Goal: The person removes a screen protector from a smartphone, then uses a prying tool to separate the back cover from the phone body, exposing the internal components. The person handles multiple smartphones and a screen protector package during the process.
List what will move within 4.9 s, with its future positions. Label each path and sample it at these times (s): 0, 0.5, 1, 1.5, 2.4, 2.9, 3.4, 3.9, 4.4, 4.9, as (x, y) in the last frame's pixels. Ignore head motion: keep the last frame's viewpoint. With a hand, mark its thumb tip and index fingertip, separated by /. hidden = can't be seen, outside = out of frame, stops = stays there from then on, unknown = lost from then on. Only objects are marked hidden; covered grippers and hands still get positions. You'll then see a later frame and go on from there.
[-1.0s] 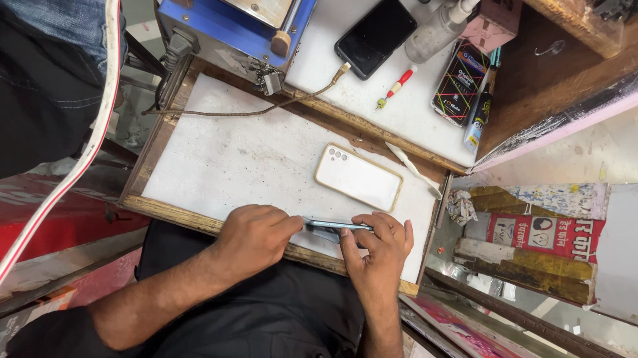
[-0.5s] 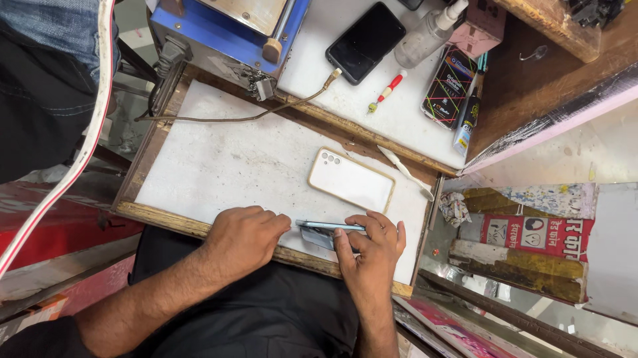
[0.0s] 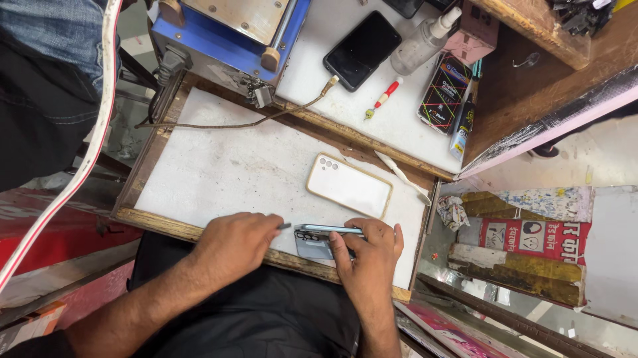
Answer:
light blue smartphone body: (332, 231) (346, 216) (351, 212) (343, 212) (337, 215) (324, 210) (319, 208) (303, 216) (308, 217) (308, 217)
gray phone back cover: (322, 248) (341, 227) (340, 214) (309, 197) (227, 157) stops
flat dark prying card: (283, 226) (241, 182) stops
small red and white screwdriver: (384, 97) (384, 97) (384, 97) (384, 97) (384, 97) (384, 97) (384, 97) (384, 97) (386, 96) (397, 131)
left hand: (274, 232)/(274, 221) (255, 191)/(244, 148) (328, 256)/(316, 193) (293, 222)/(306, 198) (207, 157)/(205, 138) (305, 226)/(311, 201) (298, 222)/(307, 200) (259, 212)/(263, 193) (247, 208)/(253, 198) (240, 205)/(249, 199)
right hand: (332, 236)/(338, 240) (359, 231)/(351, 224) (347, 224)/(343, 205) (339, 231)/(371, 204) (347, 232)/(357, 203) (344, 235)/(346, 196) (337, 228)/(344, 198) (333, 209)/(321, 197) (364, 123)/(375, 106) (397, 149)/(403, 139)

